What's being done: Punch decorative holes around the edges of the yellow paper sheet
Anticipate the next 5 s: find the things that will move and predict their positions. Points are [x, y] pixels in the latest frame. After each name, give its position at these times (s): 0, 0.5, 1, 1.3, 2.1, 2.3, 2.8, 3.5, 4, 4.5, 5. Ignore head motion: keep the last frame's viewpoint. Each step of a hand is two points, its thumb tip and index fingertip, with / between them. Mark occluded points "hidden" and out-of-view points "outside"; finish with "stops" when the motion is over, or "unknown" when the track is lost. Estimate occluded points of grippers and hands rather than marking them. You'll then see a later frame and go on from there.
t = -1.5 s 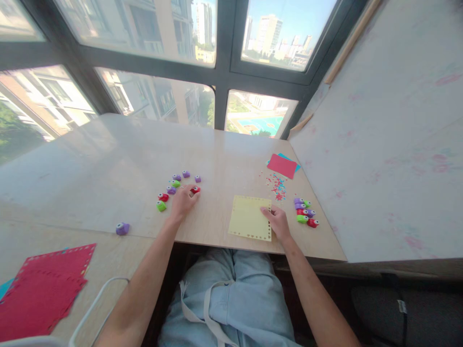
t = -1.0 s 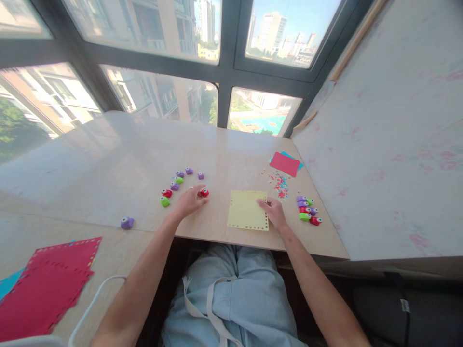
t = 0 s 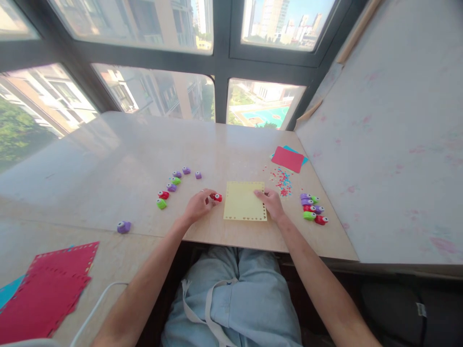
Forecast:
left hand: [212, 201]/[218, 197] [219, 200]/[220, 196] [219, 200]/[220, 196] [220, 200]/[220, 196] stops

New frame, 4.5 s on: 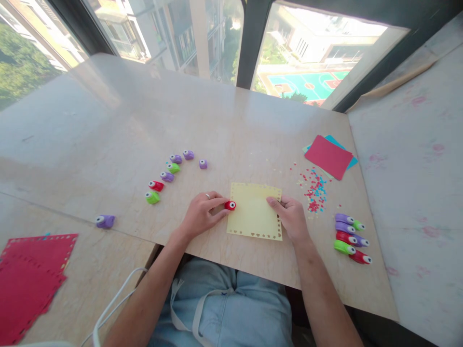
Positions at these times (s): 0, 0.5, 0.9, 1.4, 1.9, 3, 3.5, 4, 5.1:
left hand: [228, 210]/[230, 203] [228, 211]/[230, 203] [229, 210]/[230, 203] [229, 209]/[230, 203] [229, 208]/[230, 200] [236, 200]/[222, 209] stops

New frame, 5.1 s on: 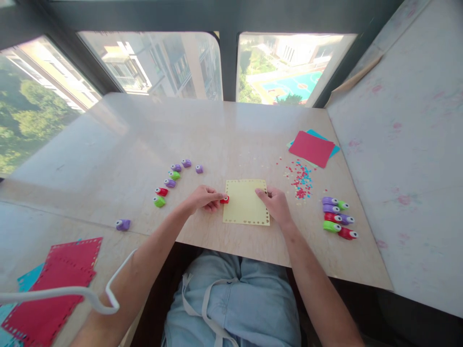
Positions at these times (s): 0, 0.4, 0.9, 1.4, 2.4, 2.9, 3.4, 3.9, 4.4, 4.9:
yellow paper sheet: [247, 201] [249, 201] [251, 200] [239, 216] [260, 227] [260, 227] [260, 227] [262, 227] [266, 230] [258, 221]
red craft punch: [224, 200] [219, 193] [205, 188] [198, 192] [235, 191] [333, 241] [327, 206] [346, 194] [340, 200] [340, 200]
left hand: [229, 195]/[219, 203] [215, 189]/[211, 196] [210, 187]/[208, 184] [204, 185]/[203, 186] [244, 192]/[235, 182] [331, 244]/[337, 245] [327, 208]/[327, 208] [340, 195]/[346, 196] [366, 184]/[346, 191] [287, 162]/[285, 167]
right hand: [258, 190]/[260, 199] [260, 190]/[260, 195] [263, 189]/[263, 193] [245, 200]/[244, 202] [277, 217]/[275, 225] unknown

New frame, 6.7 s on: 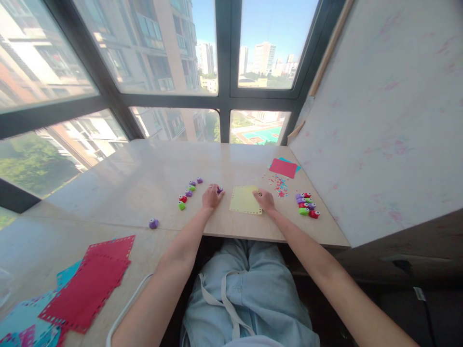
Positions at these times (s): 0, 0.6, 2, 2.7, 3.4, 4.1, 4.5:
yellow paper sheet: [246, 200] [246, 194] [241, 188] stops
right hand: [255, 192]/[257, 197] [253, 186]/[257, 192] [247, 180]/[251, 187] stops

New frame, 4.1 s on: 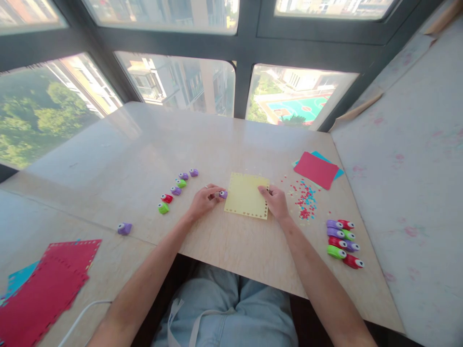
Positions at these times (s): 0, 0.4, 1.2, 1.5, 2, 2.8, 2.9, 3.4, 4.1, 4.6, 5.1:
right hand: [259, 187]/[265, 197] [259, 187]/[264, 197] [258, 188]/[261, 196] [257, 188]/[262, 196] [255, 187]/[257, 195] [256, 186]/[260, 196] [256, 186]/[260, 196] [256, 185]/[258, 195] [253, 190]/[255, 191] stops

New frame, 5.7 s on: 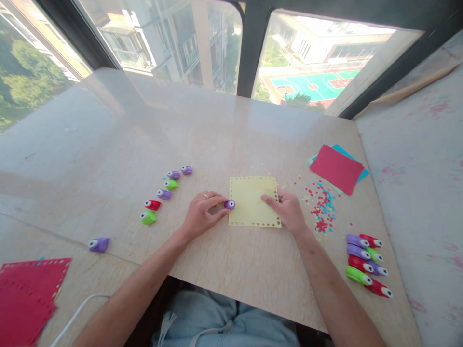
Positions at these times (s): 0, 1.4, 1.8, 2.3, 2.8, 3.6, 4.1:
yellow paper sheet: [255, 201] [255, 201] [255, 200] [255, 201] [257, 201] [263, 202] [267, 204]
purple craft punch: [230, 204] [232, 205] [232, 204] [231, 205] [231, 206] [229, 196] [216, 191]
left hand: [229, 209]/[230, 202] [237, 203]/[227, 213] [237, 203]/[228, 212] [236, 204]/[230, 211] [236, 204]/[228, 208] [234, 207]/[227, 193] [221, 196]/[219, 197]
right hand: [262, 196]/[262, 197] [262, 197]/[262, 195] [263, 195]/[262, 194] [263, 196]/[262, 195] [265, 197]/[264, 195] [274, 199]/[271, 194] [282, 205]/[277, 199]

